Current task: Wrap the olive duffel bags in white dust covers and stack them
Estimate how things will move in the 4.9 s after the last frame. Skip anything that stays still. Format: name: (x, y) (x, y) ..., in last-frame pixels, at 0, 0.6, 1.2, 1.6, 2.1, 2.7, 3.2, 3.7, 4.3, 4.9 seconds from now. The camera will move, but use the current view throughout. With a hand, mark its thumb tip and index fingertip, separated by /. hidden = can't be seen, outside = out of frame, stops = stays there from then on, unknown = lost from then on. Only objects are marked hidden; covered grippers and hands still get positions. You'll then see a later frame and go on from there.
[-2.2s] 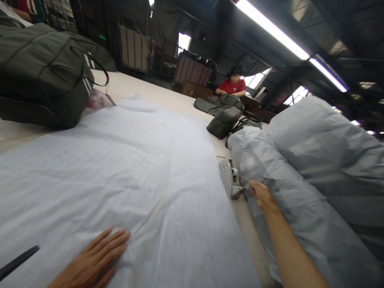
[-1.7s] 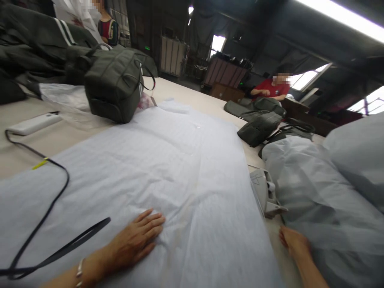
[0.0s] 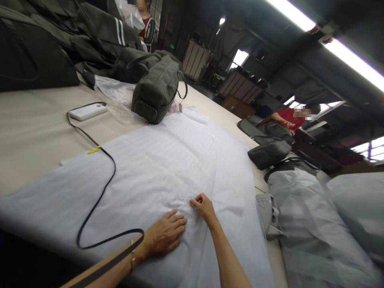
white dust cover sheet: (177, 188) (187, 181) (190, 170) (190, 165) (191, 166) (188, 167) (187, 168) (187, 164) (185, 170) (175, 182)
left hand: (180, 245)/(187, 233) (178, 177)/(180, 164) (187, 163)/(188, 151) (161, 123)/(165, 117) (174, 138)/(176, 133) (186, 139)/(188, 133) (190, 147)/(193, 140) (185, 164)/(191, 155) (182, 163)/(189, 154) (133, 209)/(148, 195)
right hand: (193, 199)/(197, 202) (192, 179)/(200, 173) (198, 178)/(205, 172) (200, 183)/(206, 174) (198, 179)/(204, 172) (200, 165)/(208, 162) (196, 171)/(203, 166) (193, 182)/(200, 172) (208, 185)/(216, 175) (207, 262)/(212, 246)

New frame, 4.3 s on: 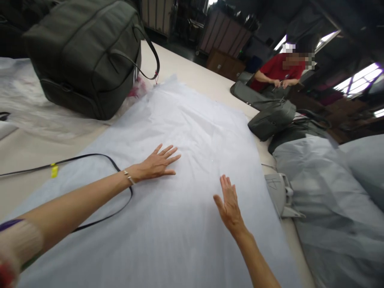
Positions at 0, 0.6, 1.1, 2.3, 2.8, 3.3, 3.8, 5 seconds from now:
white dust cover sheet: (180, 180) (171, 206) (171, 209) (177, 217) (181, 213) (175, 208) (172, 207) (193, 198)
left hand: (174, 172)/(180, 156) (120, 271)/(137, 241) outside outside outside outside outside outside
right hand: (214, 195)/(221, 178) outside/(235, 277) outside outside outside/(209, 281) outside outside outside/(270, 276)

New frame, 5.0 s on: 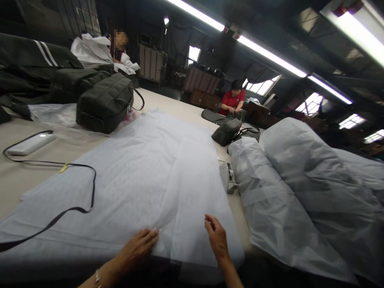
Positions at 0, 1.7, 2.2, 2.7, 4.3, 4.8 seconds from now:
left hand: (146, 244)/(159, 239) (156, 241)/(157, 241) (156, 245)/(157, 242) (155, 247)/(157, 242) unknown

